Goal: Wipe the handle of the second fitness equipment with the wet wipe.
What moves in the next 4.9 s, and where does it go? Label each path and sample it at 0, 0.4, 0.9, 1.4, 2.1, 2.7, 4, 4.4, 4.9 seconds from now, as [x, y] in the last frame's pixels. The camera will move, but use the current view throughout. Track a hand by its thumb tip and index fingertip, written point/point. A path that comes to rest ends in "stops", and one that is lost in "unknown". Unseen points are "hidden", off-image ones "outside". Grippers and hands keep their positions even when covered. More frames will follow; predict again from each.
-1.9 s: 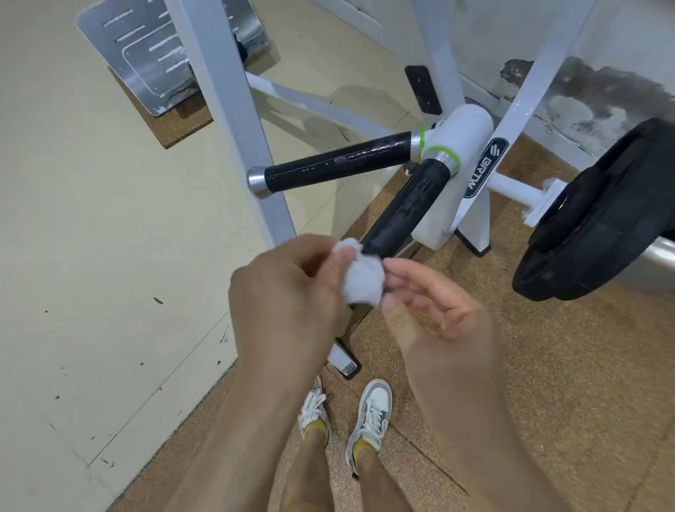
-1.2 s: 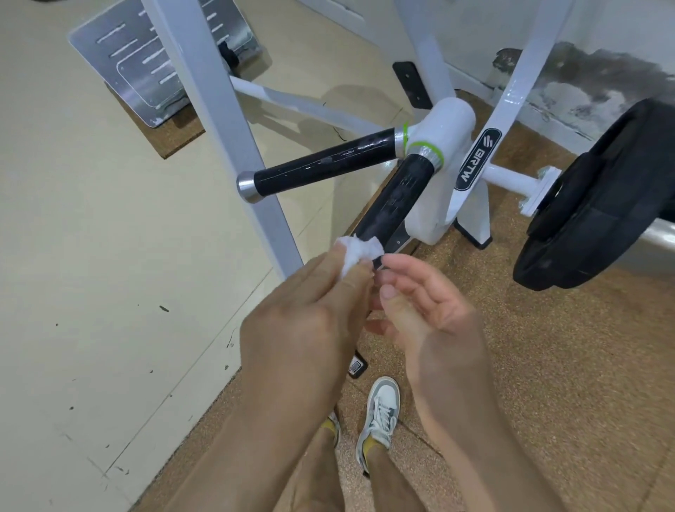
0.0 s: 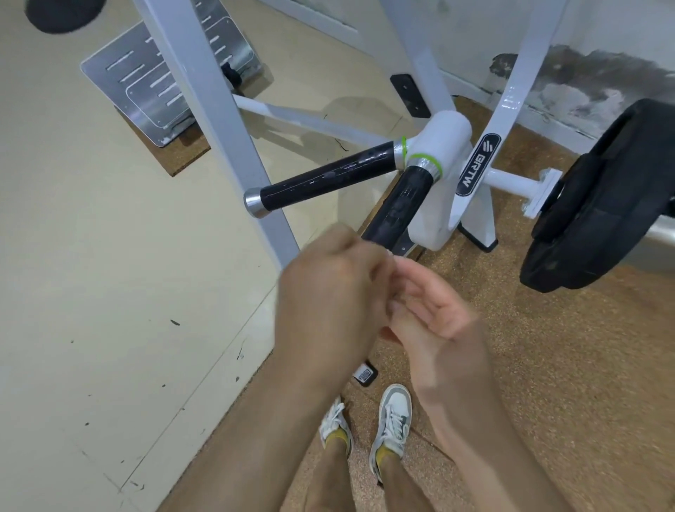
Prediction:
white wet wipe: [366, 236] [369, 239] [361, 245] [357, 249] [368, 221] [371, 219] [401, 189] [419, 172] [447, 184]
left hand: [388, 263]/[394, 271] [375, 225]/[369, 221] [336, 275]/[355, 226] [338, 275]/[368, 223] [375, 263]/[375, 230] [371, 260]/[379, 238] [378, 225]/[404, 199] [376, 212]/[399, 197] [444, 174]/[437, 157]
right hand: [383, 302]/[381, 258] [394, 297]/[392, 251] [387, 230]/[375, 221] [363, 244]/[349, 249] [390, 216]/[377, 214] [382, 223]/[367, 218] [407, 184]/[395, 180] [431, 175]/[427, 167] [438, 190]/[443, 173]

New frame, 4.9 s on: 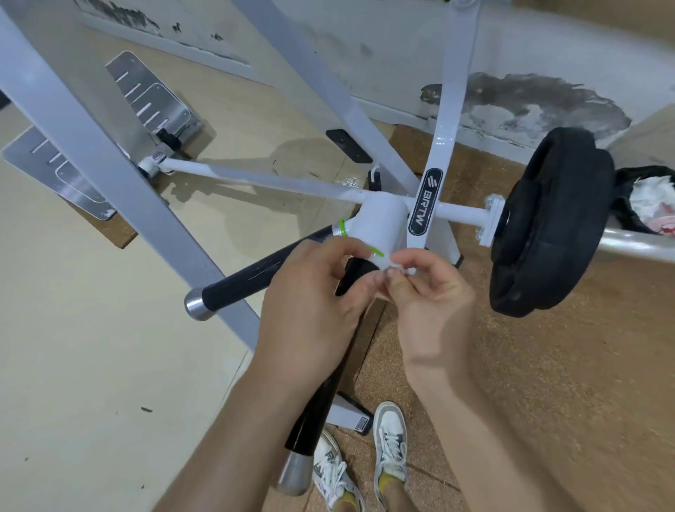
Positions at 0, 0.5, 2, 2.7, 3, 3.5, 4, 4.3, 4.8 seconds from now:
white wet wipe: [394, 268] [387, 267] [368, 327] [374, 312] [371, 320] [357, 359] [337, 412] [333, 419] [311, 463]
left hand: [387, 270]/[377, 252] [373, 277]/[372, 252] [348, 313]/[346, 273] [343, 373]/[348, 292] [337, 368]/[344, 291] [331, 364]/[334, 323] [288, 424]/[308, 383] [282, 442]/[302, 394] [283, 499]/[288, 476]
right hand: [388, 272]/[388, 260] [385, 275]/[386, 264] [359, 332]/[368, 301] [362, 319]/[372, 295] [367, 332]/[370, 299] [350, 369]/[353, 346] [335, 433]/[331, 396] [333, 435]/[328, 402] [318, 480]/[307, 449]

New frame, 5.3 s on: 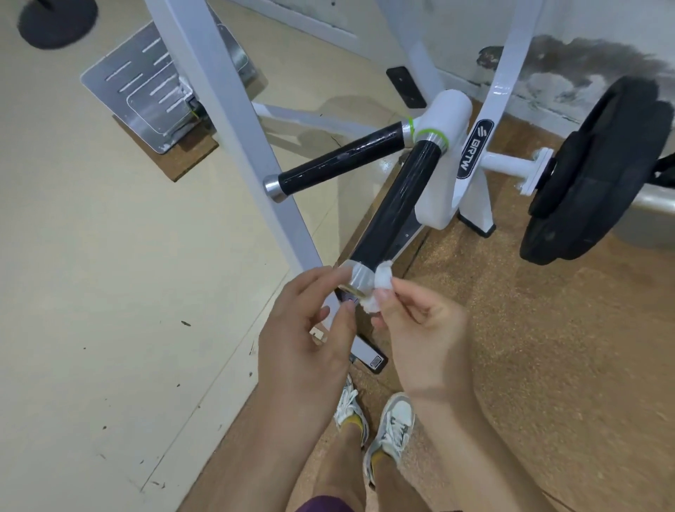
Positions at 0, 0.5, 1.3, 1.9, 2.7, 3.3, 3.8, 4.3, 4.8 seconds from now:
white wet wipe: [380, 283] [367, 306] [337, 253] [335, 264] [333, 259] [344, 249] [346, 226] [354, 217] [369, 210]
left hand: [349, 299]/[358, 264] [358, 309]/[386, 327] [331, 268]/[327, 263] [329, 265]/[342, 252] [341, 257]/[340, 243] [356, 241]/[360, 240] [364, 230]/[367, 222] [370, 216]/[372, 214] [365, 222]/[369, 205]
right hand: [380, 288]/[366, 283] [365, 316]/[346, 307] [378, 312]/[356, 268] [375, 293]/[346, 245] [381, 301]/[372, 252] [377, 264]/[374, 238] [386, 242]/[387, 222] [383, 237]/[396, 216] [390, 240]/[399, 214]

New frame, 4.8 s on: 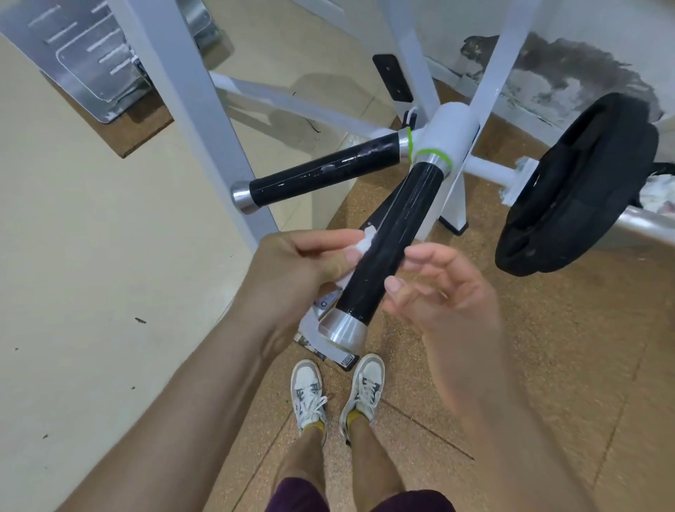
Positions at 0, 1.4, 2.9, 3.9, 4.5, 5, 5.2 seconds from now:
white wet wipe: [361, 247] hidden [405, 157] [412, 159] [319, 126] [276, 112] [304, 121]
left hand: [355, 261]/[361, 241] [408, 176]/[413, 176] [413, 155]/[409, 161] [402, 156]/[409, 137] [320, 129]/[317, 105] [239, 115]/[273, 120] [271, 128]/[308, 142]
right hand: [385, 287]/[396, 257] [410, 226]/[447, 161] [447, 203]/[446, 172] [414, 158]/[405, 123] [317, 78]/[313, 102] [312, 114]/[323, 120] [341, 110]/[360, 110]

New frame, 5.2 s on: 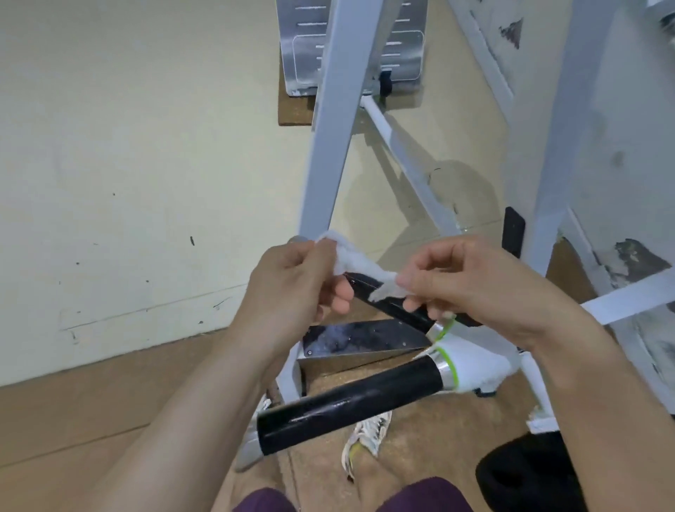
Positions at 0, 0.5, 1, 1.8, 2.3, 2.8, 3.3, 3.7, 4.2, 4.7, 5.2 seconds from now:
white wet wipe: [359, 262] [413, 295] [420, 325] [405, 332] [419, 320] [424, 325] [407, 308] [394, 299] [388, 303] [396, 312] [372, 292]
left hand: [331, 247]/[351, 276] [404, 296]/[404, 301] [419, 320]/[406, 321] [379, 316]/[389, 318] [416, 317]/[401, 326] [411, 314]/[397, 323] [378, 303]/[373, 282] [378, 290]/[353, 287] [344, 296]/[349, 289] [363, 300]/[350, 271] [374, 287]/[367, 276]
right hand: [393, 278]/[407, 291] [411, 279]/[412, 272] [428, 312]/[420, 313] [427, 342]/[423, 328] [401, 307]/[410, 310] [415, 317]/[425, 321] [390, 302]/[398, 303] [397, 300]/[386, 292] [383, 301]/[377, 299] [395, 302]/[383, 307] [371, 285]/[364, 288]

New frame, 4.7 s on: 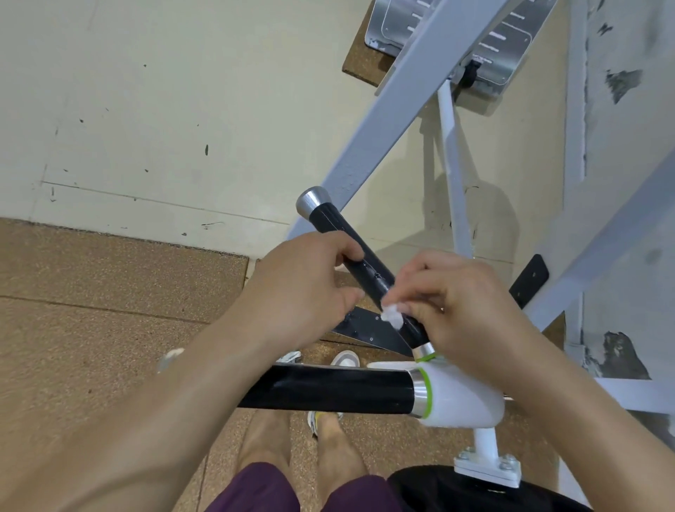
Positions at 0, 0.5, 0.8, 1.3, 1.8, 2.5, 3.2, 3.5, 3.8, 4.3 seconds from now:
white wet wipe: [393, 314] [378, 282] [381, 287] [349, 264] [352, 255] [337, 239] [328, 206] [303, 208] [319, 229] [321, 230]
left hand: [364, 286]/[363, 250] [383, 277]/[380, 263] [330, 233]/[324, 190] [329, 221]/[312, 187] [318, 205]/[316, 187] [311, 203]/[317, 181] [336, 208]/[328, 205] [314, 199]/[312, 198] [323, 233]/[323, 230] [325, 224]/[319, 233]
right hand: [396, 302]/[382, 303] [379, 274]/[370, 274] [379, 290]/[386, 294] [349, 257]/[346, 264] [354, 249]/[353, 252] [339, 237]/[338, 241] [368, 218]/[344, 215] [390, 251]/[374, 257] [395, 256]/[384, 263] [424, 269]/[413, 268]

